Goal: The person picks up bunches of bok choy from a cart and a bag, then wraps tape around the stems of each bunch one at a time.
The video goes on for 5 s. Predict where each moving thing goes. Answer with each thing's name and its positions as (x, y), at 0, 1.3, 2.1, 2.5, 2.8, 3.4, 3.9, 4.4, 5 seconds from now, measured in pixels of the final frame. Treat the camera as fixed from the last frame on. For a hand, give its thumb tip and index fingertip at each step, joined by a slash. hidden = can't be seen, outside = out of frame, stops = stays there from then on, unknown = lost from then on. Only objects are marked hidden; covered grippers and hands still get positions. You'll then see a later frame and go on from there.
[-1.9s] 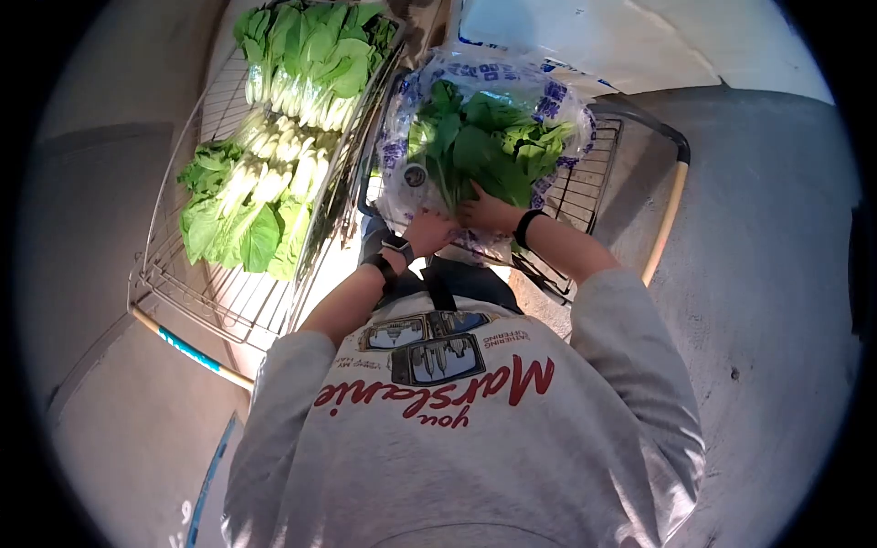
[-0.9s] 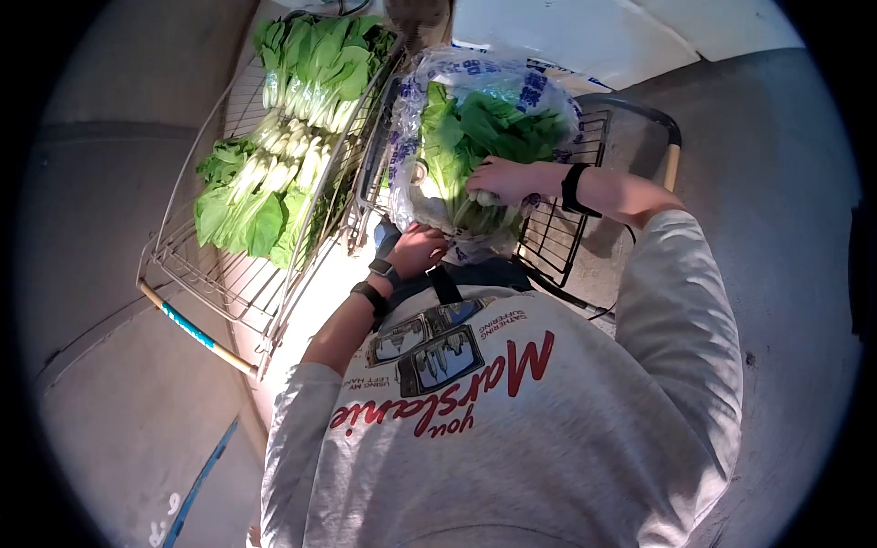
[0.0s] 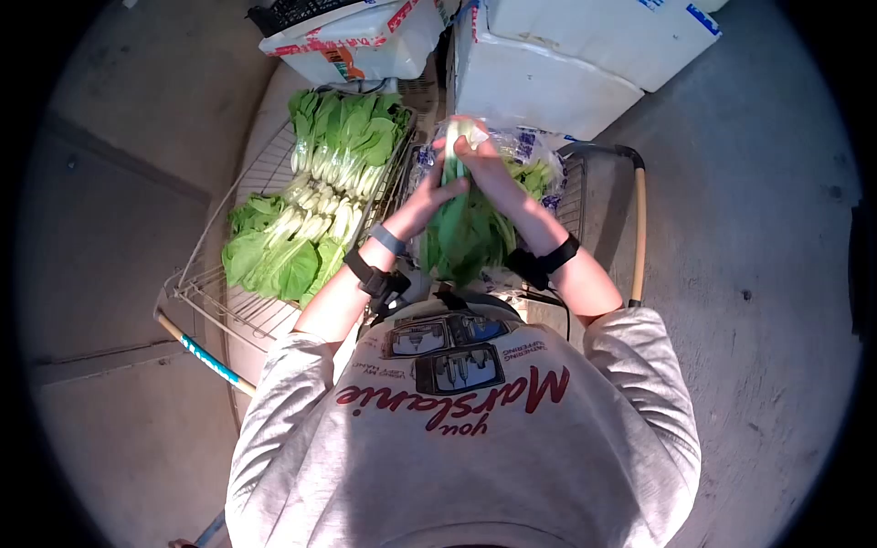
bunch of bok choy: (460, 205) (420, 224) (406, 233) (410, 241) (408, 238) (447, 242) (436, 228) (449, 225) (423, 213)
left hand: (463, 173)/(451, 145) (435, 193)/(437, 189) (414, 211)/(419, 198) (417, 220)/(423, 207) (415, 212)/(420, 203) (458, 215)/(458, 203) (445, 199)/(445, 198) (460, 199)/(461, 198) (435, 188)/(436, 184)
right hand: (455, 135)/(456, 114) (480, 261)/(471, 251) (512, 241)/(504, 239) (525, 227)/(518, 223) (521, 189)/(513, 181) (455, 200)/(457, 191) (526, 171)/(528, 169) (522, 134)/(525, 133) (517, 168)/(519, 157)

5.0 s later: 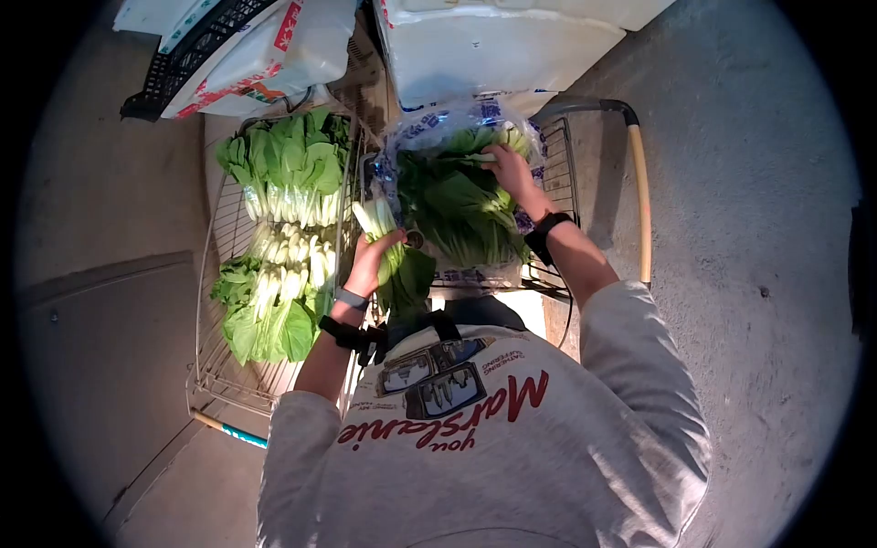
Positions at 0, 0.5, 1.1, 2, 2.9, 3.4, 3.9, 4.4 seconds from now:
bunch of bok choy: (395, 258) (377, 257) (372, 242) (427, 235) (421, 235) (418, 240) (420, 245) (425, 255)
left hand: (397, 232)/(398, 224) (382, 230)/(381, 223) (378, 217)/(378, 208) (428, 189)/(431, 178) (427, 193)/(423, 183) (428, 201)/(426, 190) (417, 198)/(424, 189) (428, 220)/(418, 193)
right hand: (487, 161)/(487, 146) (507, 175)/(511, 161) (496, 131)/(496, 114) (453, 193)/(452, 171) (455, 206)/(459, 202) (507, 203)/(512, 184) (435, 219)/(446, 185) (426, 226)/(441, 192)

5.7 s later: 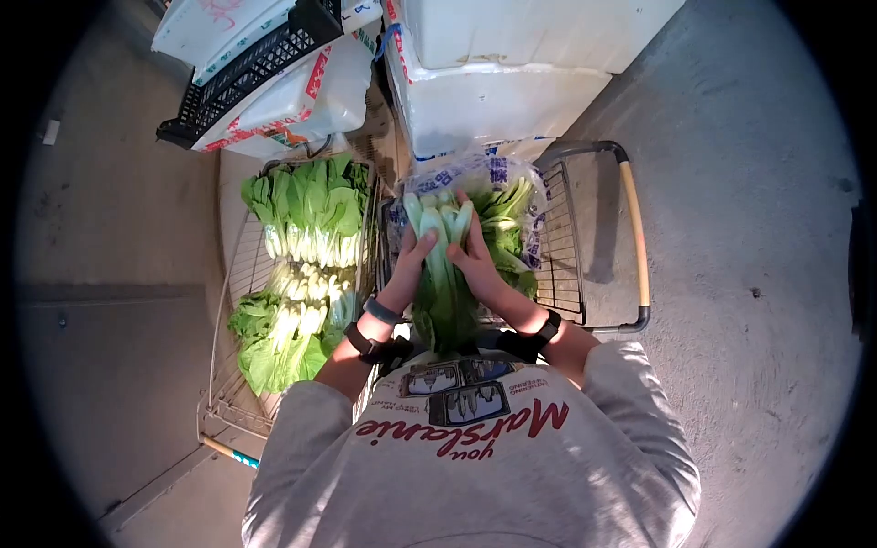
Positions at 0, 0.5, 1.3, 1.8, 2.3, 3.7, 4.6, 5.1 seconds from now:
bunch of bok choy: (443, 267) (457, 281) (399, 263) (391, 282) (395, 286) (484, 287) (434, 279) (308, 328)
left hand: (427, 225)/(428, 205) (441, 239)/(458, 237) (395, 245)/(391, 230) (385, 265)/(379, 249) (406, 284)/(389, 253) (464, 246)/(480, 240) (432, 260)/(423, 244) (289, 324)/(286, 308)
right hand: (446, 232)/(456, 188) (452, 248)/(473, 207) (476, 208)/(471, 186) (468, 175)/(467, 160) (486, 183)/(486, 175) (495, 243)/(484, 240) (452, 216)/(435, 216) (439, 282)/(431, 278)

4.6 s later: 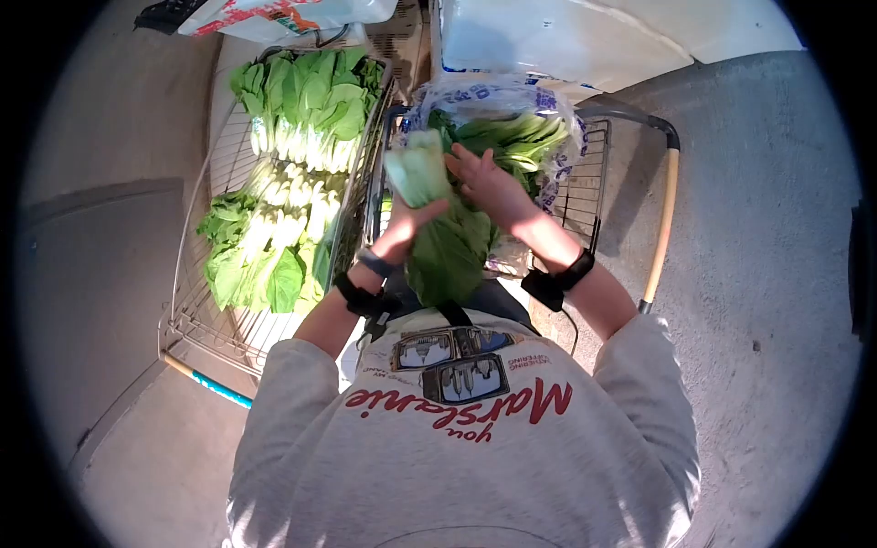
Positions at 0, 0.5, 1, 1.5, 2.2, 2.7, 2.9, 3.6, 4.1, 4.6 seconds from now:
bunch of bok choy: (438, 219) (279, 254) (320, 237) (515, 309) (566, 284) (548, 291) (534, 290) (516, 297) (505, 294) (508, 307)
roll of white tape: hidden (427, 204) (508, 206) (667, 283) (643, 277) (607, 272) (593, 270) (578, 278) (563, 273) (564, 288)
left hand: (443, 198)/(434, 174) (257, 250)/(257, 226) (295, 222)/(316, 175) (509, 322)/(549, 247) (570, 283)/(570, 239) (564, 309)/(565, 257) (545, 308)/(543, 255) (527, 310)/(536, 266) (517, 303)/(518, 266) (525, 318)/(523, 281)
right hand: (479, 152)/(457, 144) (437, 213)/(429, 206) (520, 212)/(503, 188) (654, 342)/(673, 262) (656, 294)/(670, 277) (619, 266)/(625, 254) (615, 236)/(619, 225) (596, 245)/(594, 236) (576, 260)/(577, 238) (595, 271)/(592, 265)

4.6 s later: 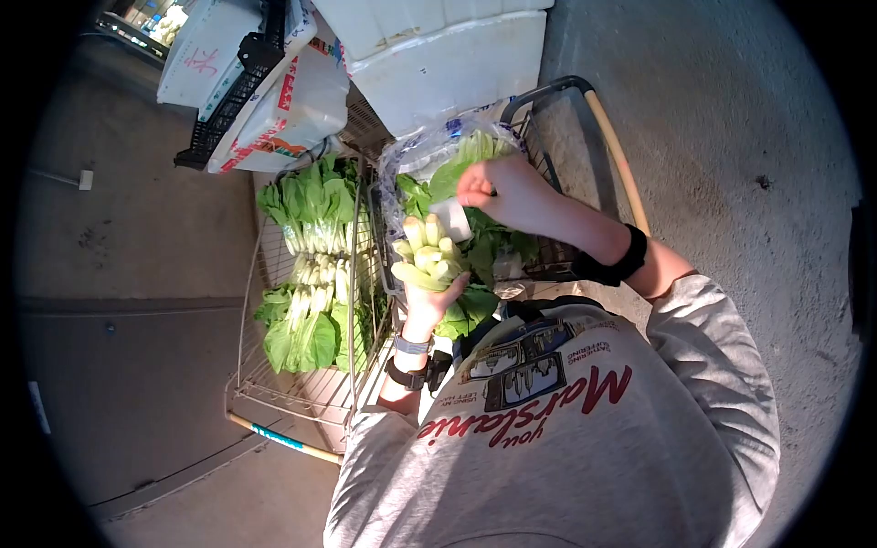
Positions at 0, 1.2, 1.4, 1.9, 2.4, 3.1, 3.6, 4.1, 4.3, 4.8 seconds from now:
bunch of bok choy: (440, 269) (449, 286) (450, 286) (450, 299) (446, 302) (453, 291) stops
roll of white tape: (451, 221) (471, 243) (475, 249) (477, 265) (471, 263) (483, 260) (477, 251) (478, 255) (480, 254) (487, 255)
left hand: (466, 277)/(441, 241) (472, 295)/(454, 256) (474, 294)/(456, 257) (469, 306)/(450, 266) (465, 312)/(441, 270) (474, 299)/(451, 258) (460, 297)/(437, 253) (450, 301)/(447, 260) stops
right hand: (468, 195)/(468, 193) (487, 233)/(491, 228) (498, 232)/(494, 229) (493, 252)/(485, 243) (489, 248)/(494, 242) (501, 243)/(494, 236) (492, 226)/(485, 223) (480, 224)/(473, 225) (483, 220)/(481, 221) (503, 232)/(488, 233)

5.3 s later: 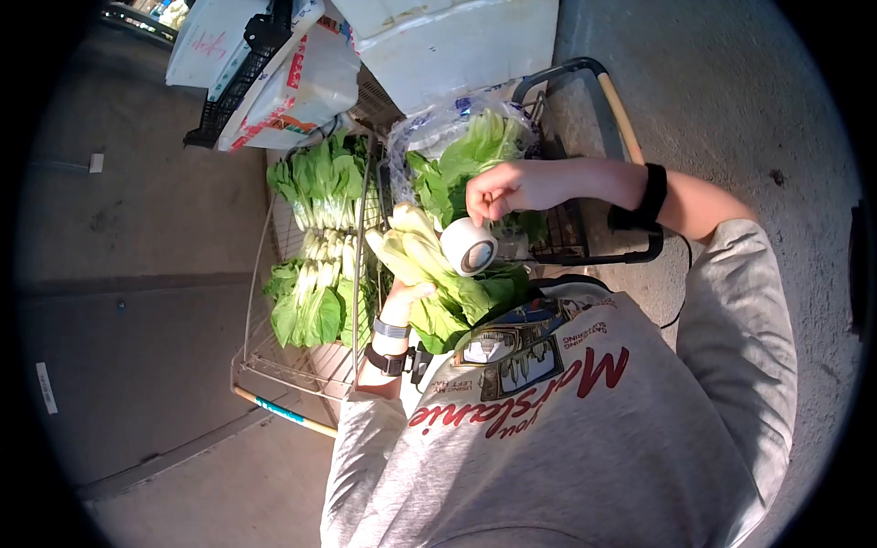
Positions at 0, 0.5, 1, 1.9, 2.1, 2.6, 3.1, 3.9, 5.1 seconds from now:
bunch of bok choy: (441, 275) (438, 250) (438, 240) (391, 241) (383, 231) (381, 231) (412, 238) (439, 242) (406, 228)
roll of white tape: (469, 247) (442, 201) (441, 178) (388, 216) (375, 215) (417, 169) (441, 145) (453, 186) (427, 134)
left hand: (430, 283)/(427, 245) (435, 238)/(424, 212) (429, 211)/(442, 201) (375, 207)/(392, 197) (365, 204)/(391, 199) (398, 222)/(418, 173) (442, 237)/(437, 203) (458, 239)/(442, 218) (431, 234)/(419, 199)
right hand: (498, 221)/(500, 219) (445, 205)/(450, 173) (438, 146)/(417, 127) (371, 204)/(375, 191) (378, 210)/(361, 179) (440, 195)/(422, 154) (440, 128)/(437, 125) (458, 170)/(458, 171) (423, 114)/(421, 110)

